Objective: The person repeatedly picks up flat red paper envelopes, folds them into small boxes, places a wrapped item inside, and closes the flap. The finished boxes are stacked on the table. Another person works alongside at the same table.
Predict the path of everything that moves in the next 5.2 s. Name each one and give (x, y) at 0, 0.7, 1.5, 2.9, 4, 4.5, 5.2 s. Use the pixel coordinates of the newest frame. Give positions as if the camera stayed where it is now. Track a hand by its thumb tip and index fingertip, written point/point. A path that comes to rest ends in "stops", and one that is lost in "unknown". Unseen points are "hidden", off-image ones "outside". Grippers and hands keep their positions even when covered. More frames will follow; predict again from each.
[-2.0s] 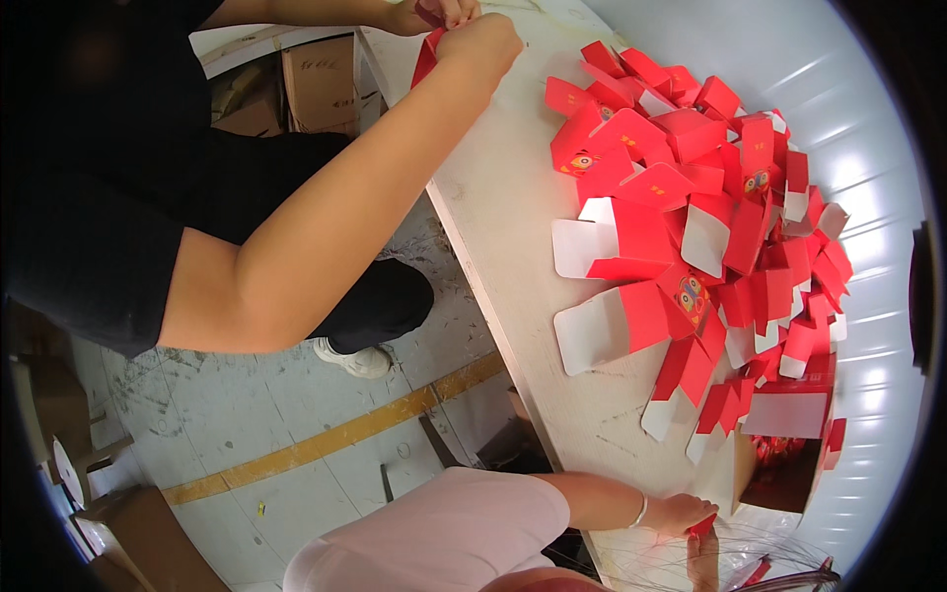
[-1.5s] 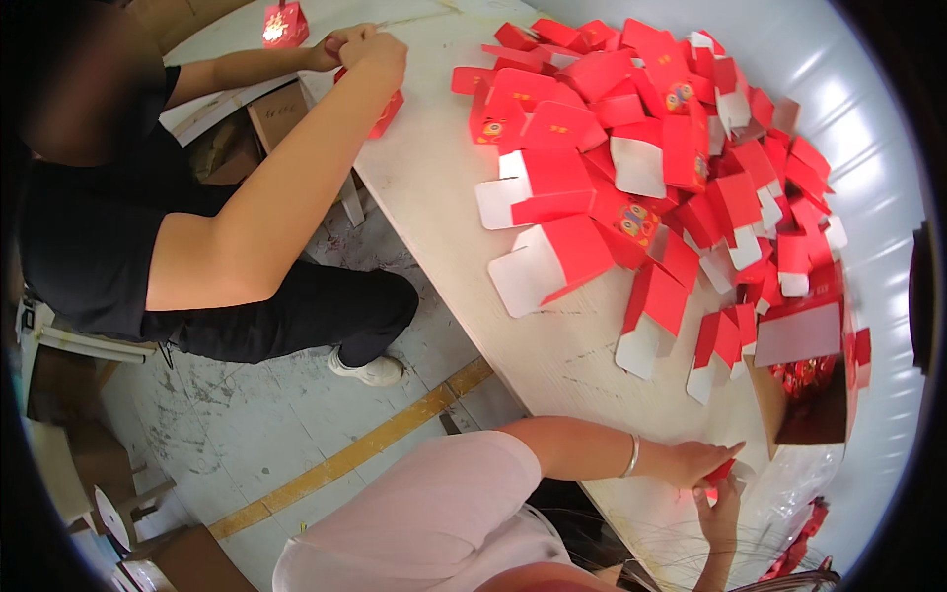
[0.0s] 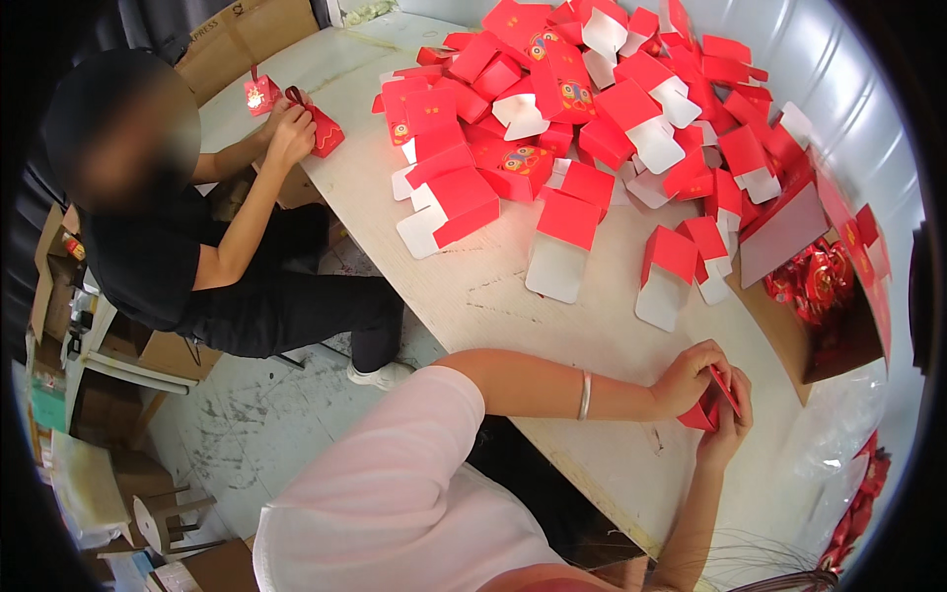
red paper box: (710, 403) (706, 395) (710, 401) (707, 473) hidden hidden hidden
red paper box: (666, 272) (666, 272) (666, 272) (666, 272) (627, 415) (618, 458) (692, 414)
red and gold wrapped packet: hidden hidden hidden hidden hidden (777, 415) (742, 409)
left hand: (704, 376)/(721, 377) (701, 386)/(704, 392) (709, 392)/(728, 380) (700, 356)/(727, 338) (616, 424)/(641, 380) (608, 458)/(651, 432) (687, 433)/(712, 384)
right hand: (726, 394)/(728, 373) (734, 419)/(721, 392) (720, 412)/(724, 388) (707, 500)/(722, 476) (753, 303)/(770, 283) (794, 425)/(787, 410) (731, 431)/(745, 416)

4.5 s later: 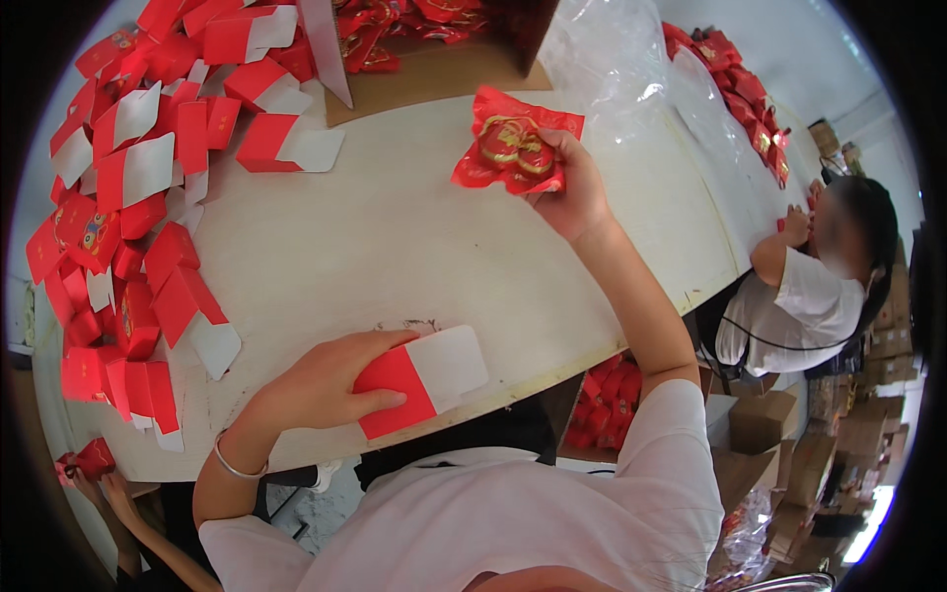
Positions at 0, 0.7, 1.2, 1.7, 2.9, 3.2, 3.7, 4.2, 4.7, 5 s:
red paper box: (411, 385) (419, 268) (412, 259) (421, 253) (389, 245) (396, 251) (416, 264) (429, 252) stops
red and gold wrapped packet: (513, 144) (431, 220) (418, 251) (414, 247) (366, 237) (374, 235) hidden hidden hidden hidden
left hand: (399, 402)/(409, 328) (437, 286)/(404, 221) (437, 278)/(404, 225) (442, 281)/(412, 226) (359, 253)/(353, 207) (337, 212)/(350, 192) (365, 238)/(364, 231) (383, 234)/(388, 207) (421, 255)/(413, 209) (438, 269)/(411, 199)
right hand: (542, 129)/(520, 126) (453, 248)/(443, 221) (461, 251)/(429, 237) (458, 272)/(445, 267) (391, 223)/(370, 197) (400, 220)/(376, 201) (425, 245)/(397, 246) (450, 239)/(411, 223) (445, 269)/(424, 219) (453, 249)/(422, 222)

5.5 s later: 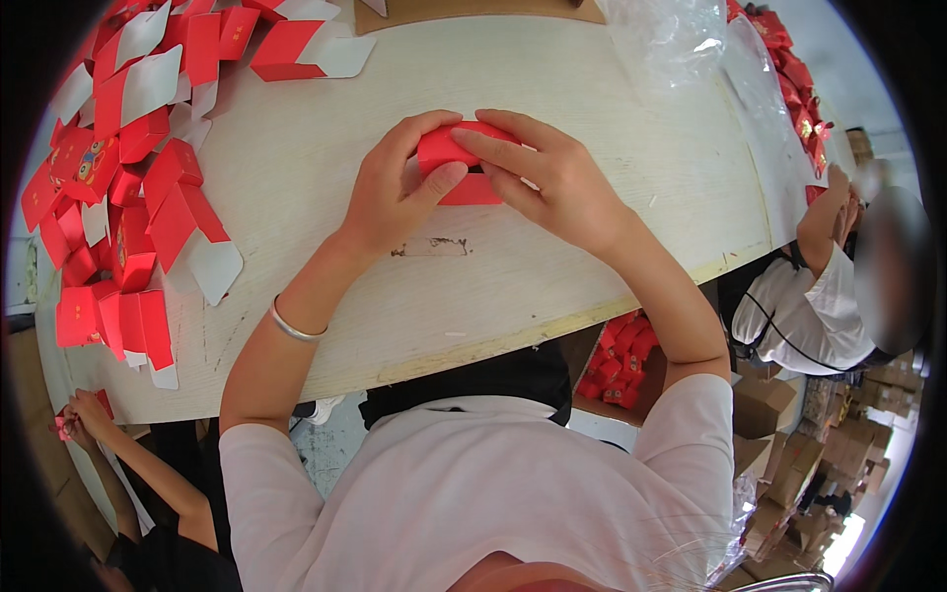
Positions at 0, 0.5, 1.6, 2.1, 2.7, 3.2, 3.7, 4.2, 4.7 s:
red paper box: (466, 163) (473, 168) (476, 164) (474, 163) (713, 315) hidden hidden hidden hidden
red paper box: (305, 52) (305, 52) (305, 52) (305, 52) (305, 52) (353, 165) (410, 238) (406, 161) (479, 174)
red and gold wrapped packet: hidden hidden hidden hidden hidden hidden hidden (546, 38) (510, 73)
left hand: (465, 169)/(456, 119) (468, 176)/(471, 131) (464, 200)/(453, 175) (462, 197)/(454, 181) (344, 89)/(332, 49) (339, 104)/(318, 62) (408, 227)/(404, 187) (415, 180)/(380, 117) (489, 202)/(450, 126)
right hand: (503, 164)/(465, 132) (510, 173)/(470, 146) (517, 159)/(513, 155) (496, 186)/(486, 149) (732, 307)/(717, 272) (604, 99)/(592, 82) outside (546, 23)/(540, 6) (531, 121)/(543, 47)

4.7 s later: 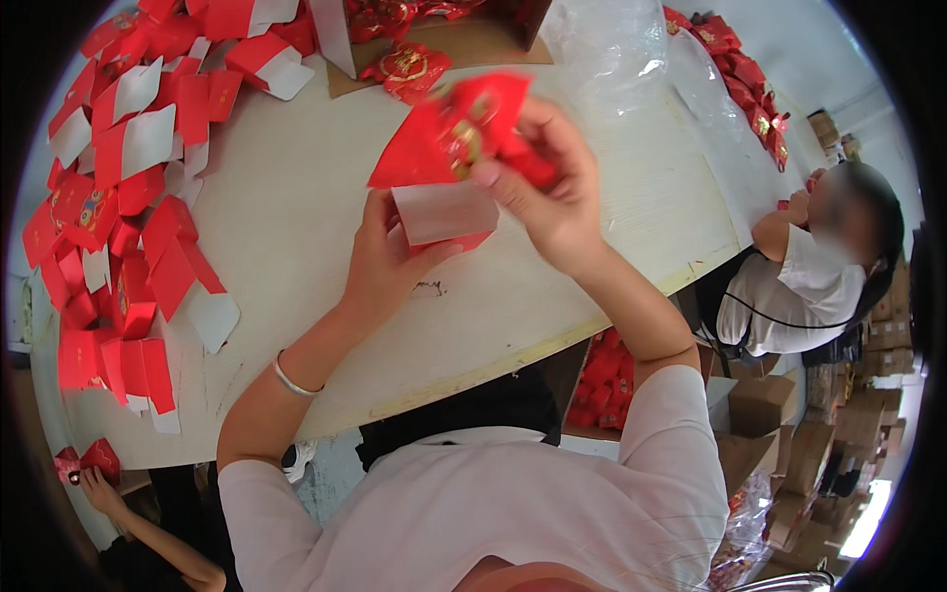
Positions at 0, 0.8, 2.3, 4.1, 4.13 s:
red paper box: (445, 222) (425, 218) (423, 225) hidden hidden
red paper box: (191, 289) (191, 289) (191, 289) (247, 309) (247, 313)
red and gold wrapped packet: (456, 133) (418, 226) hidden hidden hidden
left hand: (456, 245)/(416, 181) (451, 242)/(415, 185) (411, 241)/(408, 210) (209, 315)/(212, 245) (213, 319)/(217, 245)
right hand: (478, 172)/(481, 107) (457, 244)/(444, 211) (443, 206)/(419, 199) (479, 119)/(473, 85) (448, 100)/(448, 65)

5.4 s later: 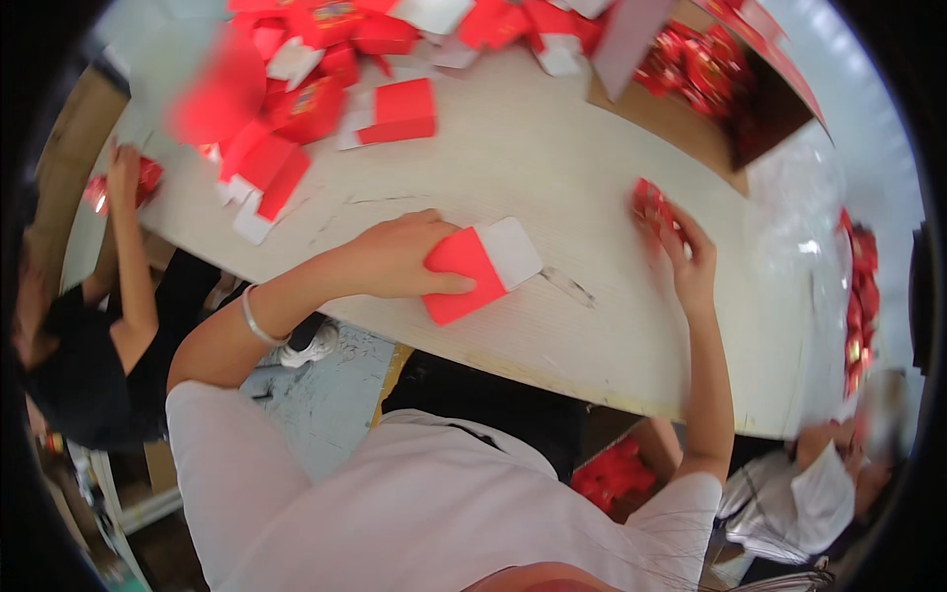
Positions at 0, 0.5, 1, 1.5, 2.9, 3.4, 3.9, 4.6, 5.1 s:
red paper box: (476, 271) (577, 234) (641, 260) (630, 263) (642, 262) (646, 264) (647, 265) (630, 272) (621, 275)
red and gold wrapped packet: (657, 215) (672, 246) (663, 257) (646, 258) (637, 258) (630, 257) (630, 265) hidden hidden
left hand: (465, 286)/(456, 243) (544, 258)/(560, 187) (619, 277)/(625, 217) (611, 296)/(618, 231) (614, 288)/(621, 228) (612, 238)/(620, 214) (617, 239)/(626, 221) (632, 278)/(646, 248) (623, 280)/(644, 266)
right hand: (669, 230)/(663, 206) (693, 257)/(682, 229) (660, 233)/(663, 214) (639, 256)/(638, 229) (696, 271)/(688, 250) (638, 239)/(632, 226) (645, 256)/(638, 230) (680, 268)/(653, 241) (655, 279)/(644, 248)

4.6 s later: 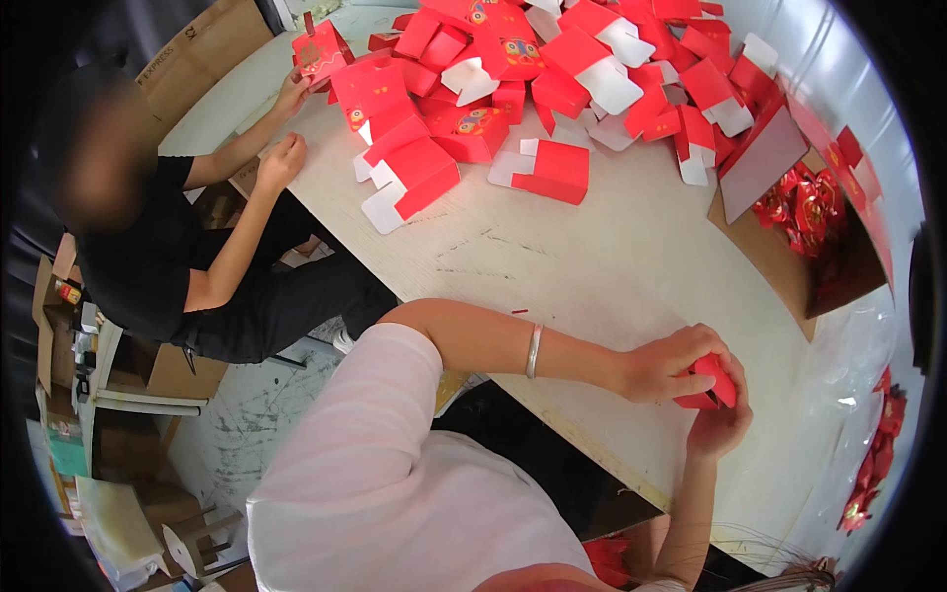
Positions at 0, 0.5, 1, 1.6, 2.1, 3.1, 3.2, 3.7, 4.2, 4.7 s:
red paper box: (707, 383) (699, 383) (698, 387) (704, 472) hidden hidden hidden hidden hidden hidden
red paper box: (547, 170) (547, 170) (547, 170) (547, 170) (609, 296) (675, 309) (688, 316) (688, 346) (695, 346) (701, 346)
red and gold wrapped packet: hidden hidden hidden hidden hidden (797, 291) (809, 321) (742, 339) (706, 342) (707, 339)
left hand: (702, 388)/(721, 366) (693, 388)/(715, 381) (671, 397)/(684, 385) (651, 319)/(677, 289) (577, 270)/(648, 263) (653, 341)/(701, 279) (663, 347)/(710, 282) (678, 364)/(707, 298) (682, 372)/(709, 306) (683, 371)/(717, 289)
right hand: (741, 391)/(727, 362) (719, 395)/(718, 365) (702, 408)/(707, 374) (705, 501)/(719, 469) (747, 477)/(753, 457) (814, 299)/(806, 279) (822, 328)/(815, 305) (732, 354)/(753, 337) (691, 372)/(715, 351) (757, 348)/(758, 327)

